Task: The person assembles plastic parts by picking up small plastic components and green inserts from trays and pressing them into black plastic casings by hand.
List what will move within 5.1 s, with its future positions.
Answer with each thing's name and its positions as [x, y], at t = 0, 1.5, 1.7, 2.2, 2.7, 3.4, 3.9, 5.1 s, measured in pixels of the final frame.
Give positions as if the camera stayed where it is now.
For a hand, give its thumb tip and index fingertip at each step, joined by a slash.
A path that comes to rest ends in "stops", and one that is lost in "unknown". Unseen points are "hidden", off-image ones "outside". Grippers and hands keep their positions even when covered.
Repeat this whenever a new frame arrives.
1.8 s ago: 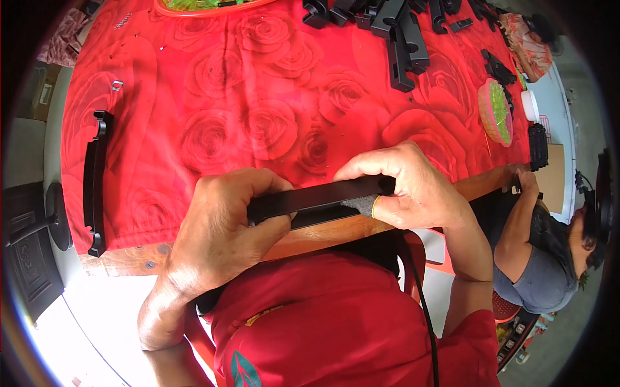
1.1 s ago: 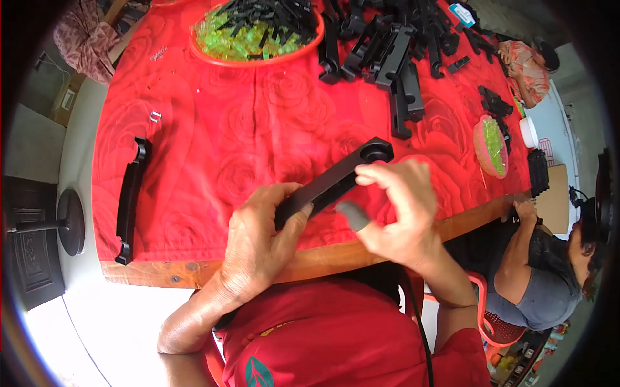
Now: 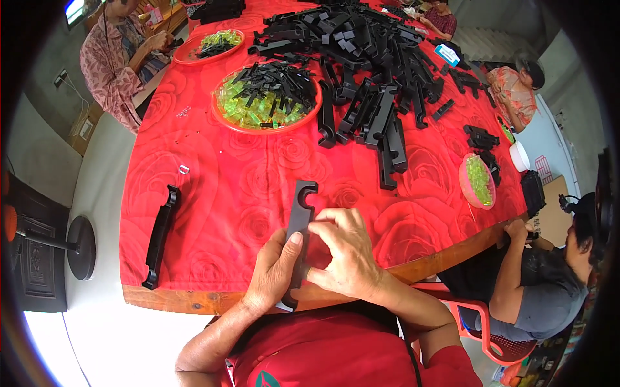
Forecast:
long black plastic casing with notched ends: [296, 242] [307, 251] [306, 257] [303, 255] [312, 258] [304, 260] [309, 258] [313, 249]
left hand: [297, 232]/[302, 239] [321, 257]/[301, 236] [322, 255]/[316, 242] [308, 232]/[317, 241] [317, 245]/[325, 252] [307, 234]/[323, 244] [310, 242]/[323, 245] [310, 256]/[312, 252]
right hand: [305, 262]/[310, 225] [292, 282]/[317, 252] [296, 285]/[316, 253] [302, 281]/[310, 243] [302, 287]/[320, 259] [301, 284]/[313, 246] [301, 284]/[317, 251] [330, 234]/[338, 193]

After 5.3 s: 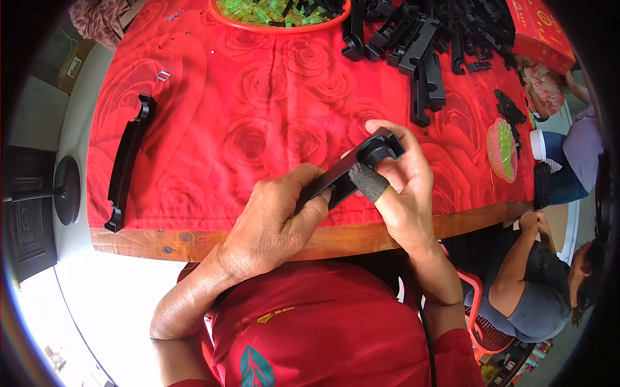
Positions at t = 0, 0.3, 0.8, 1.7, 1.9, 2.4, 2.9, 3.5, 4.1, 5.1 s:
long black plastic casing with notched ends: [325, 187] [326, 195] [322, 198] [319, 200] [319, 197] [329, 199] [327, 211] [326, 215] [324, 180] [303, 179]
left hand: [320, 196]/[322, 190] [318, 207]/[322, 198] [318, 211]/[319, 199] [314, 214]/[315, 193] [288, 211]/[294, 189] [299, 213]/[301, 200] [297, 225]/[312, 210] [298, 229]/[315, 214] [301, 201]/[308, 179] [309, 155]/[311, 170]
right hand: [352, 175]/[369, 125] [351, 187]/[370, 137] [367, 194]/[352, 169] [363, 203]/[351, 190] [375, 198]/[361, 185] [382, 201]/[366, 191] [377, 215]/[358, 198] [377, 215]/[358, 201] [383, 174]/[396, 149] [301, 206]/[313, 165]

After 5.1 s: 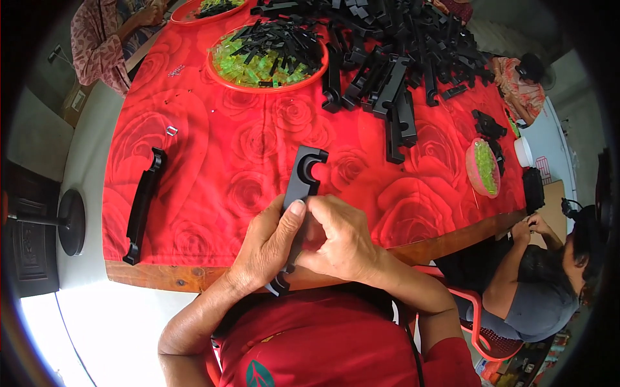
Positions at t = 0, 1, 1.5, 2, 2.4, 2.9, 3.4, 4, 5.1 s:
long black plastic casing with notched ends: [295, 221] [309, 222] [139, 178] [136, 197] [137, 194] [132, 197] stops
long black plastic casing with notched ends: [406, 118] [406, 118] [406, 118] [403, 110] [420, 119] [353, 185] [291, 223] [286, 224] [321, 231]
left hand: [298, 201]/[301, 213] [325, 229]/[309, 222] [160, 178]/[147, 169] [144, 190]/[127, 176] [144, 190]/[124, 171] [199, 201]/[184, 161] [291, 234]/[285, 215] [277, 230]/[274, 220] [303, 254]/[297, 247]
right hand: [294, 243]/[302, 209] [295, 254]/[315, 232] [318, 219]/[311, 184] [388, 131]/[406, 107] [428, 143]/[434, 127] [406, 181]/[389, 177] [327, 133]/[323, 128] [288, 82]/[293, 77] [345, 235]/[347, 223]

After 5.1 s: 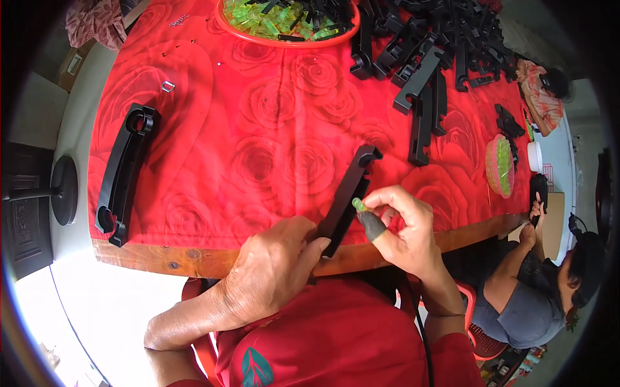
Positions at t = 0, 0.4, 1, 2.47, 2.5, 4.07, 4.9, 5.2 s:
long black plastic casing with notched ends: [338, 215] [349, 226] [319, 188] [314, 218] [315, 219] [338, 231] stops
small translucent green vial insert: [358, 205] [379, 193] [348, 206] [332, 223] [332, 224] [341, 231] [349, 228] [348, 227]
left hand: [315, 240]/[308, 230] [361, 211]/[349, 170] [321, 181]/[304, 163] [294, 223]/[303, 207] [294, 225]/[303, 208] [308, 239]/[321, 218] unknown
right hand: [363, 220]/[367, 208] [377, 207]/[380, 196] [351, 225]/[358, 201] [364, 228]/[345, 214] [364, 229]/[345, 215] [349, 238]/[352, 227] [358, 235]/[357, 226] [357, 233]/[356, 225]

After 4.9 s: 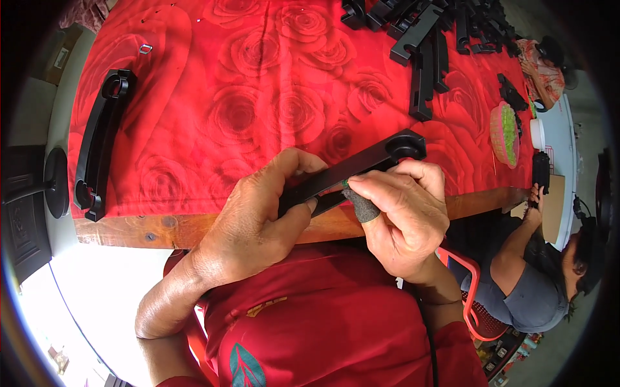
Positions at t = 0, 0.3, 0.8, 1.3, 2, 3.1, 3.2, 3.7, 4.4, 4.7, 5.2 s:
long black plastic casing with notched ends: [334, 177] [332, 176] [333, 176] [332, 177] [330, 176] [329, 174] [328, 174] [331, 175] [324, 189] [326, 189] [329, 186]
right hand: [358, 193]/[355, 180] [356, 191]/[355, 178] [356, 189]/[359, 176] [352, 191]/[354, 178] [353, 190]/[355, 177] [350, 188]/[352, 172] [349, 185]/[350, 170] [371, 167]/[364, 122] [367, 189]/[350, 165] [373, 197]/[351, 171] [368, 192]/[353, 174]

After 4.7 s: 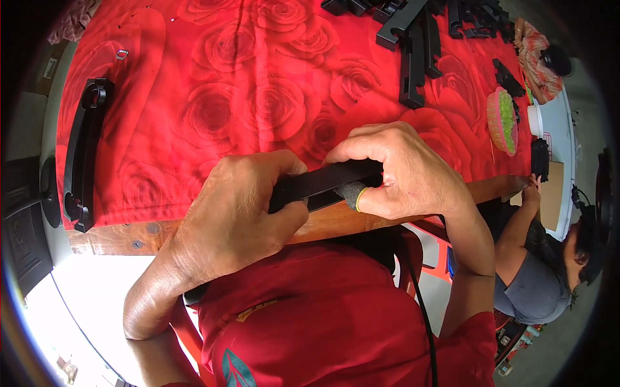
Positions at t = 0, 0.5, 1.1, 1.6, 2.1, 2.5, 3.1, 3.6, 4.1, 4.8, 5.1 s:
long black plastic casing with notched ends: [312, 186] [315, 183] [315, 182] [317, 178] [317, 180] [316, 182] [309, 180] [308, 175] [310, 184] [310, 173] [303, 166]
left hand: [283, 204]/[292, 188] [290, 204]/[296, 190] [288, 202]/[298, 187] [289, 199]/[296, 189] [294, 201]/[300, 189] [292, 204]/[297, 191] [287, 197]/[289, 182] [284, 197]/[279, 176] [291, 202]/[281, 166] [286, 185]/[275, 147] [268, 175]/[261, 162]
right hand: [363, 192]/[339, 164] [357, 187]/[341, 168] [360, 185]/[338, 168] [363, 178]/[337, 167] [361, 180]/[338, 166] [359, 187]/[343, 170] [355, 185]/[344, 164] [350, 181]/[344, 159] [345, 174]/[355, 157] [335, 161]/[352, 140] [357, 174]/[329, 142]

